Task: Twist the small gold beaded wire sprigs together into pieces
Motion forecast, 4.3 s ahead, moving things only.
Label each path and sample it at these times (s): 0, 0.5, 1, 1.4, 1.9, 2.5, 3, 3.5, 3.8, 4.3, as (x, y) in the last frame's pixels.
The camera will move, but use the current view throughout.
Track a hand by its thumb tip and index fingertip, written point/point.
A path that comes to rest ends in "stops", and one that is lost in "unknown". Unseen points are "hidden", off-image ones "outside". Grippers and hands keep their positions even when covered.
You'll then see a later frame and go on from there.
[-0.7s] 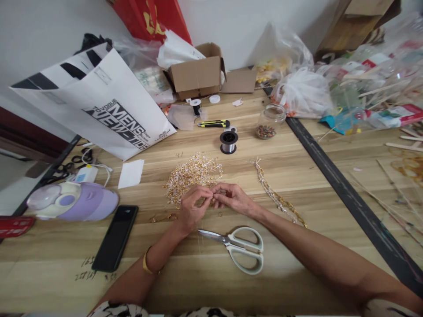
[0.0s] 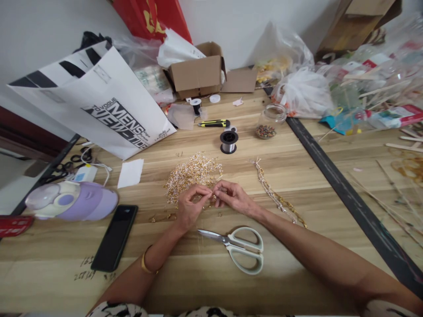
left hand: (212, 195)/(211, 197) (211, 193)/(209, 196) (207, 190)/(207, 194) (206, 189)/(202, 195) (207, 190)/(204, 195) (215, 198)/(211, 197) (216, 199)/(212, 198) (216, 197)/(212, 199) stops

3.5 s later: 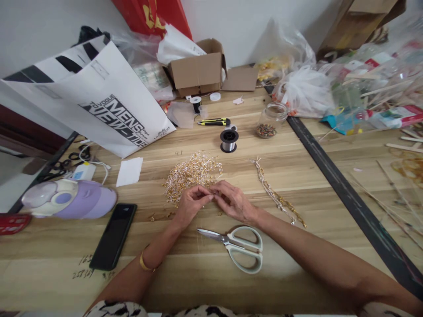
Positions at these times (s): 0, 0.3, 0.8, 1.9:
right hand: (216, 198)/(208, 191) (214, 199)/(210, 195) (215, 197)/(213, 199) (215, 195)/(215, 198)

